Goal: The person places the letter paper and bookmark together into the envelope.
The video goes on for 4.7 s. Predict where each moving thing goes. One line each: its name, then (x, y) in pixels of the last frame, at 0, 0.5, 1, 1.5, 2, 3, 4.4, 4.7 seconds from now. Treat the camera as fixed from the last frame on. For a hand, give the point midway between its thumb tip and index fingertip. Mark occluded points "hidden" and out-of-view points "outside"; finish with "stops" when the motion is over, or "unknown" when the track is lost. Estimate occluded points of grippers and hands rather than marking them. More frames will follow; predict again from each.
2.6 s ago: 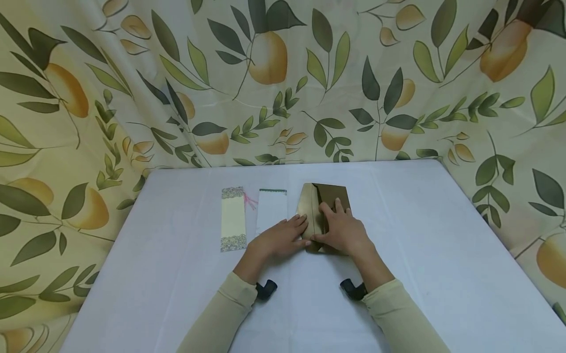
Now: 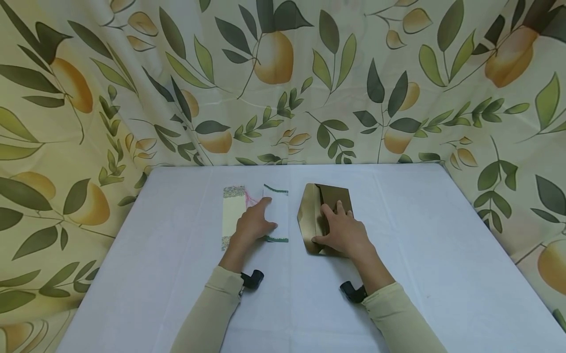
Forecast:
white letter paper with green edges: (276, 214) (277, 215) (277, 210) (281, 208) (289, 209) (300, 213) (310, 217) (313, 218)
left hand: (283, 212) (282, 211) (283, 208) (288, 209) (294, 208) (302, 215) (315, 219) (320, 221)

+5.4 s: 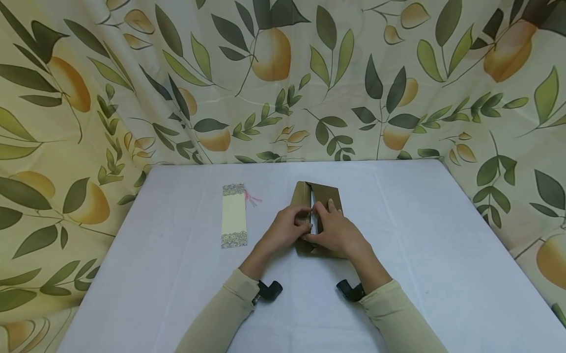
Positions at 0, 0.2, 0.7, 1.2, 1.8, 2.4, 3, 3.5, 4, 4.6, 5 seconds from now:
cream bookmark with pink tassel: (233, 216) (233, 216) (233, 216) (233, 216) (233, 216) (233, 215) (236, 214) (238, 212) (240, 212) (242, 209) (242, 206)
left hand: (321, 217) (317, 215) (303, 207) (277, 201) (251, 198) (239, 202) (248, 207) (253, 206) (259, 207) (261, 208) (261, 201)

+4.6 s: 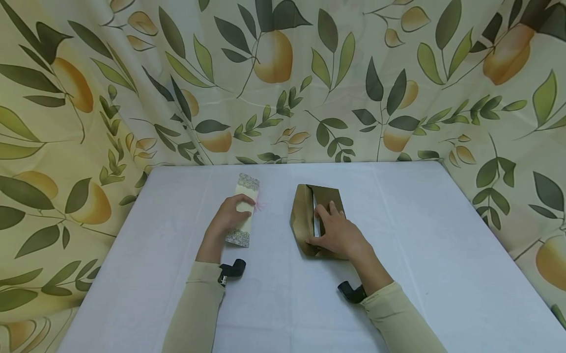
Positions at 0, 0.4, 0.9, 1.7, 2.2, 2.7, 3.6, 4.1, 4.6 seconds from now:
cream bookmark with pink tassel: (243, 210) (243, 207) (245, 205) (254, 206) (259, 206) (269, 214) (284, 221) (284, 222) (290, 224)
left hand: (262, 209) (262, 201) (261, 197) (268, 200) (271, 201) (277, 206) (290, 212) (291, 211) (295, 213)

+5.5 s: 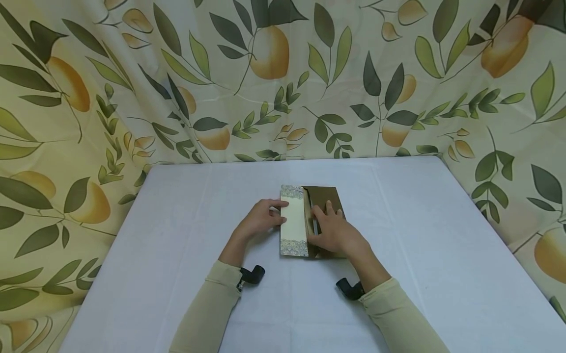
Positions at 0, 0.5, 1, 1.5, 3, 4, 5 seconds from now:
cream bookmark with pink tassel: (293, 221) (298, 220) (300, 221) (302, 222) (303, 220) stops
left hand: (297, 213) (301, 213) (304, 215) (305, 214) (315, 218) (290, 201) (296, 211)

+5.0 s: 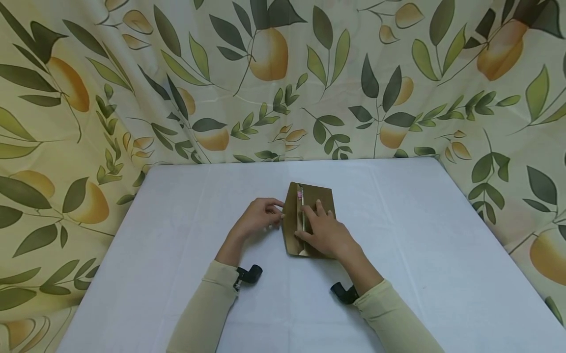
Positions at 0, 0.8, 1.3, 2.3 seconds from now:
left hand: (295, 211) (306, 209) (316, 221) (314, 227)
right hand: (310, 220) (320, 221) (327, 221) (325, 224)

